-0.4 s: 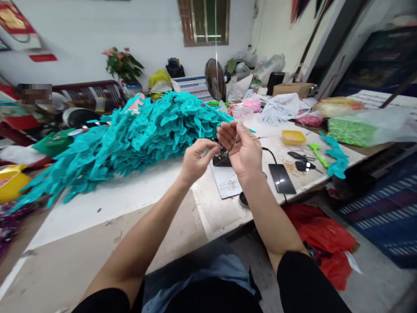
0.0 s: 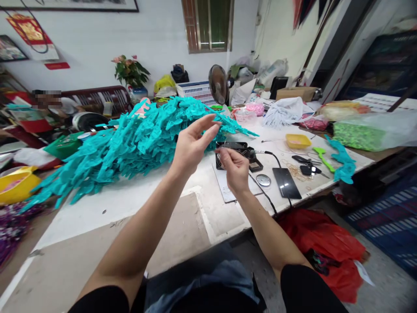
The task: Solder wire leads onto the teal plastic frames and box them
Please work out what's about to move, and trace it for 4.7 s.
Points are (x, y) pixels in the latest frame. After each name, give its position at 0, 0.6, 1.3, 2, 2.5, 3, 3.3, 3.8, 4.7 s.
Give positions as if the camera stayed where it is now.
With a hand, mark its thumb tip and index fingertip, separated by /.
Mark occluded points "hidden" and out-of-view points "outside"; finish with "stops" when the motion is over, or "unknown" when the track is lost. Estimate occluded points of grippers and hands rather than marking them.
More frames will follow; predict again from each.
coil of silver solder wire: (219, 150) (225, 143) (243, 150) (229, 152) (223, 145) (234, 146) (223, 146) (233, 149) (230, 146)
left hand: (217, 126)/(219, 123) (222, 158)/(227, 158) (230, 155)/(230, 157) (219, 136)/(221, 139) (212, 138)/(214, 130) (220, 153)/(220, 155) (209, 145)/(212, 142) (216, 144)/(215, 148) (216, 155)/(217, 158)
right hand: (222, 150)/(216, 152) (233, 123)/(225, 131) (247, 129)/(241, 136) (232, 147)/(231, 153) (225, 144)/(218, 147) (236, 126)/(231, 135) (221, 141)/(215, 146) (234, 140)/(231, 146) (232, 124)/(228, 133)

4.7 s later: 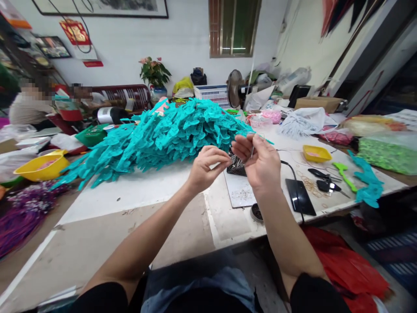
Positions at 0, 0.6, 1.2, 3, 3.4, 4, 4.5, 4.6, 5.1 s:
coil of silver solder wire: (248, 153) (225, 176) (231, 159) (227, 156) (232, 160) (239, 175) (241, 168) (230, 177) (249, 165)
left hand: (233, 160)/(232, 164) (230, 119)/(234, 131) (223, 172)/(223, 173) (223, 160)/(225, 162) (228, 173)/(230, 174) (227, 148)/(225, 152) (225, 163)/(225, 161) (229, 151)/(230, 145) (235, 171)/(235, 173)
right hand: (252, 132)/(246, 140) (226, 173)/(221, 179) (238, 140)/(230, 148) (231, 140)/(227, 143) (236, 154)/(228, 156) (241, 169)/(239, 174) (241, 167)/(232, 168) (234, 175)/(226, 178) (256, 149)/(250, 156)

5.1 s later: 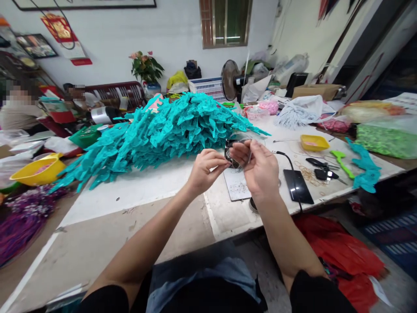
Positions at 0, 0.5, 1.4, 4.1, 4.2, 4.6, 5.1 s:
coil of silver solder wire: (244, 156) (228, 167) (248, 179) (244, 128) (245, 148) (236, 181) (236, 185)
left hand: (230, 163)/(230, 165) (229, 126)/(235, 123) (262, 88)/(256, 99) unknown
right hand: (249, 139)/(244, 147) (234, 161)/(230, 167) (252, 175)/(246, 181) (235, 113)/(242, 121) (239, 142)/(246, 149) (238, 172)/(234, 171) (237, 175)/(234, 174)

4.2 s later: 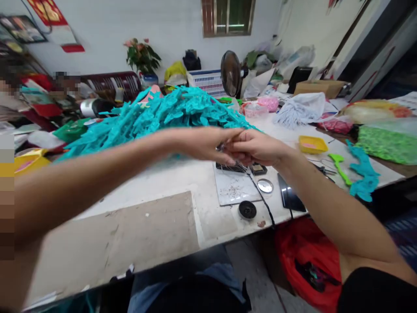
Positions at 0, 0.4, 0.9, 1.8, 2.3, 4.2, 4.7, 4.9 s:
coil of silver solder wire: (228, 155) (226, 185) (227, 188) (232, 187) (233, 187) (228, 184) stops
purple wire lead with small circuit board: hidden (275, 144) (275, 144) (275, 144) (275, 144) (297, 140) (116, 219) (132, 209)
right hand: (221, 148)/(231, 156) (229, 176)/(225, 174) (229, 177)/(227, 176) (239, 177)/(233, 177) (237, 189)/(230, 181) (309, 101)/(292, 108) (140, 224)/(147, 213) (120, 233)/(129, 211)

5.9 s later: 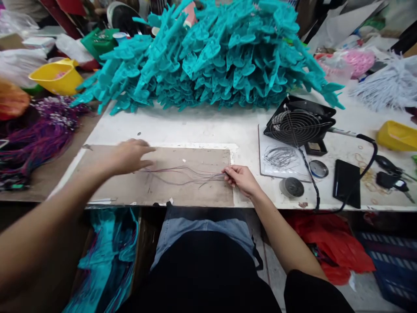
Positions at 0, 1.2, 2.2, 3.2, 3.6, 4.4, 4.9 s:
purple wire lead with small circuit board: (186, 175) (167, 180) stops
short piece of solder wire: hidden (260, 172) (280, 204) (282, 218) (288, 214) (293, 188) (292, 192)
left hand: (166, 160)/(156, 151) (226, 181)/(231, 179) (287, 193)/(281, 194) (282, 211)/(291, 206) (284, 209)/(281, 213) (289, 183)/(289, 187) (290, 185)/(287, 188)
right hand: (223, 167)/(222, 173) (261, 171)/(256, 170) (278, 204)/(275, 205) (284, 220)/(278, 217) (304, 215)/(302, 210) (317, 219)/(312, 218) (333, 224)/(325, 222)

